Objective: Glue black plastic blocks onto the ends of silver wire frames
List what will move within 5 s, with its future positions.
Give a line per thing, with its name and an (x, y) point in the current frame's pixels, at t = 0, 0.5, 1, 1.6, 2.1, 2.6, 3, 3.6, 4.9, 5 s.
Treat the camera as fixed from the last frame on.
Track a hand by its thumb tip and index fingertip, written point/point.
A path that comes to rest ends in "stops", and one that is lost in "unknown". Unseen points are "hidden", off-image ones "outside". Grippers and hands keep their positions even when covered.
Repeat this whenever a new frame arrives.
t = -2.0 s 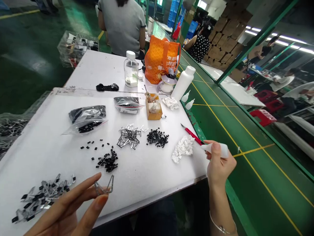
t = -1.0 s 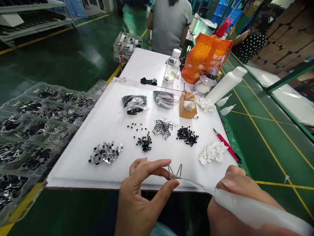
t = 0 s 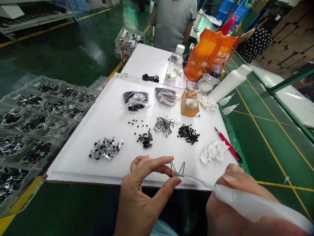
silver wire frame: (178, 172) (178, 172) (178, 171) (178, 171) (178, 171) (177, 170) (176, 169) (176, 168) (146, 151) (128, 148)
small glue bottle with long nozzle: (260, 208) (258, 207) (256, 206) (253, 204) (254, 203) (263, 205) (263, 203) (266, 204) (190, 146) (178, 147)
left hand: (174, 174)/(174, 159) (174, 174)/(174, 161) (174, 174)/(174, 159) (174, 173)/(174, 158) (175, 173)/(175, 158) (174, 173)/(172, 158) (173, 172)/(170, 158) (173, 171)/(171, 157) (146, 155)/(139, 143) (130, 151)/(120, 140)
right hand: (293, 226)/(225, 182) outside/(220, 186) (300, 230)/(222, 187) (292, 228)/(225, 183) (296, 230)/(229, 183) (293, 218)/(243, 185) (300, 226)/(236, 184) (298, 217)/(241, 187) (184, 147)/(185, 140) (172, 148)/(172, 144)

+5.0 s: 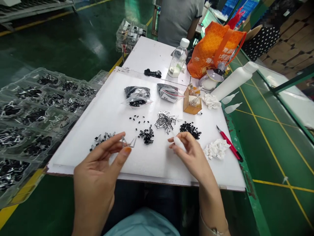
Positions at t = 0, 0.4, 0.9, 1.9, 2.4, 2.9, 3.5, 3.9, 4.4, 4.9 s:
silver wire frame: (129, 143) (115, 149) (124, 150) (166, 160) (173, 163) (178, 166) (181, 167) (183, 169) (175, 164) (158, 162)
small glue bottle with long nozzle: (180, 144) (160, 140) (167, 141) (198, 169) (201, 171) (199, 176) (199, 176) (201, 177) (203, 158) (207, 99)
small black plastic block: hidden (152, 139) (155, 141) (187, 162) (187, 164) (181, 171) (180, 171) (182, 172) (171, 164) (155, 163)
left hand: (132, 146)/(122, 134) (115, 149)/(108, 139) (122, 148)/(121, 140) (165, 159)/(168, 158) (172, 165)/(174, 166) (176, 169)/(179, 169) (178, 171)/(182, 167) (179, 172)/(185, 176) (174, 163)/(171, 164) (151, 163)/(155, 166)
right hand: (173, 145)/(173, 141) (153, 142)/(153, 144) (156, 141)/(159, 144) (188, 161)/(187, 159) (186, 165)/(190, 163) (180, 171)/(185, 170) (180, 171)/(183, 173) (180, 173)/(185, 173) (203, 145)/(195, 136) (193, 94)/(196, 99)

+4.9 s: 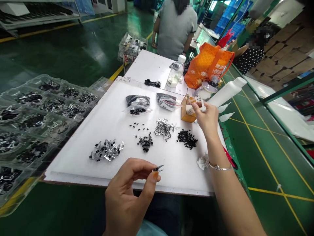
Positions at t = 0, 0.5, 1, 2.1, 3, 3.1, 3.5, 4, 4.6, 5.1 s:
silver wire frame: (158, 168) (163, 171) (165, 171) (169, 169) (171, 180) (172, 180) (174, 174) (163, 164) (161, 161) (164, 163)
small glue bottle with long nozzle: (203, 109) (212, 166) (219, 155) (194, 183) (197, 180) (197, 180) (194, 178) (186, 142) (198, 175) (198, 180)
small black plastic block: (156, 169) (161, 174) (163, 175) (165, 163) (167, 175) (167, 175) (168, 171) (157, 161) (155, 159) (157, 161)
small black plastic block: hidden hidden hidden hidden hidden hidden hidden hidden (194, 158) (195, 165)
thin metal needle: (192, 103) (188, 163) (203, 140) hidden hidden hidden hidden hidden hidden hidden
left hand: (151, 169)/(156, 173) (152, 174)/(160, 175) (152, 175)/(162, 175) (166, 161)/(163, 185) (162, 169)/(161, 184) (163, 169)/(161, 185) (170, 168)/(173, 160) (164, 160)/(160, 153) (164, 159)/(157, 151) (165, 164)/(157, 153)
right hand: (190, 104)/(193, 109) (220, 146)/(211, 155) (228, 132)/(215, 138) (175, 177)/(173, 175) (180, 177)/(179, 177) (180, 178)/(180, 177) (182, 170)/(179, 174) (179, 141)/(178, 141) (194, 157)/(191, 155) (195, 166)/(193, 163)

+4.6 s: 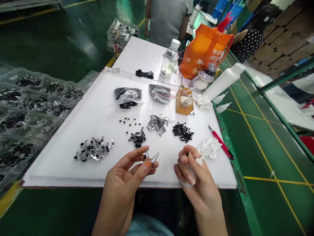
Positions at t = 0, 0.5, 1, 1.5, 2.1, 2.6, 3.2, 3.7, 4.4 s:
silver wire frame: (152, 159) (154, 162) (157, 165) (164, 170) (168, 174) (172, 171) (162, 167) (135, 153) (135, 154)
small glue bottle with long nozzle: (191, 172) (191, 179) (191, 182) (191, 186) (191, 187) (191, 185) (189, 175) (204, 116) (201, 128)
small black plastic block: (145, 157) (146, 160) (149, 164) (157, 172) (161, 179) (158, 173) (155, 168) (127, 154) (127, 155)
small black plastic block: (187, 155) (188, 163) (186, 166) (180, 170) (172, 175) (172, 173) (168, 167) hidden hidden
left hand: (154, 157)/(147, 148) (155, 163)/(147, 151) (157, 165)/(150, 154) (160, 173)/(160, 163) (162, 178)/(167, 172) (160, 176)/(171, 173) (155, 172)/(157, 160) (134, 155)/(128, 145) (135, 156)/(127, 144)
right hand: (186, 153)/(184, 151) (187, 164)/(185, 160) (186, 164)/(185, 166) (179, 170)/(182, 171) (169, 177)/(174, 176) (170, 173)/(178, 173) (184, 156)/(180, 149) (188, 108)/(188, 107) (186, 121)/(185, 120)

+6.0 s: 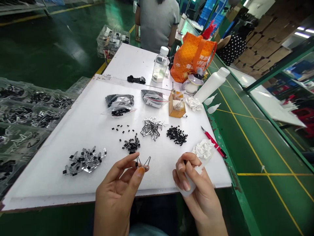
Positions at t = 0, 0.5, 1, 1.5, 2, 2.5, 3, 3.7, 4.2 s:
silver wire frame: (144, 163) (156, 172) (162, 179) (166, 179) (164, 172) (160, 157) (162, 161) (153, 160) (144, 163)
small glue bottle with long nozzle: (190, 180) (187, 187) (188, 188) (189, 189) (186, 179) (178, 167) (181, 172) (201, 123) (191, 104)
small black plastic block: (137, 164) (149, 175) (155, 183) (157, 181) (158, 179) (155, 157) (158, 162) (147, 159) (137, 164)
small black plastic block: (185, 163) (175, 175) (173, 175) (168, 180) (166, 172) (162, 158) (166, 163) (158, 161) (149, 165)
left hand: (144, 163)/(137, 154) (153, 176)/(148, 165) (153, 189)/(157, 175) (154, 189)/(162, 176) (154, 179)/(162, 165) (162, 164)/(160, 149) (164, 165)/(161, 153) (156, 159)/(149, 151) (145, 162)/(139, 154)
right hand: (186, 162)/(184, 159) (174, 175)/(175, 171) (172, 173)/(176, 174) (165, 182)/(169, 180) (164, 171)/(167, 159) (163, 159)/(161, 155) (166, 162)/(166, 152) (184, 115)/(184, 109) (179, 98)/(180, 103)

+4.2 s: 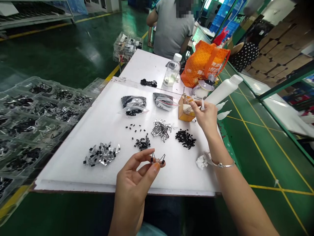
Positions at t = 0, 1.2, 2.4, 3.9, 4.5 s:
silver wire frame: (158, 159) (162, 165) (182, 171) (151, 166) (86, 156)
small glue bottle with long nozzle: (202, 109) (222, 115) (198, 176) (193, 175) (192, 177)
small black plastic block: (152, 160) (156, 167) hidden (144, 162) (82, 156)
small black plastic block: (163, 162) (167, 165) (183, 173) (156, 168) hidden
thin metal needle: (189, 101) (204, 106) hidden hidden hidden
left hand: (160, 159)/(154, 151) (160, 167)/(155, 158) (170, 179)/(183, 170) (149, 165)/(147, 155) (87, 155)/(95, 147)
right hand: (191, 102)/(191, 107) (219, 99)/(211, 103) (178, 178)/(181, 173) (189, 157)/(186, 160) (188, 161)/(186, 162)

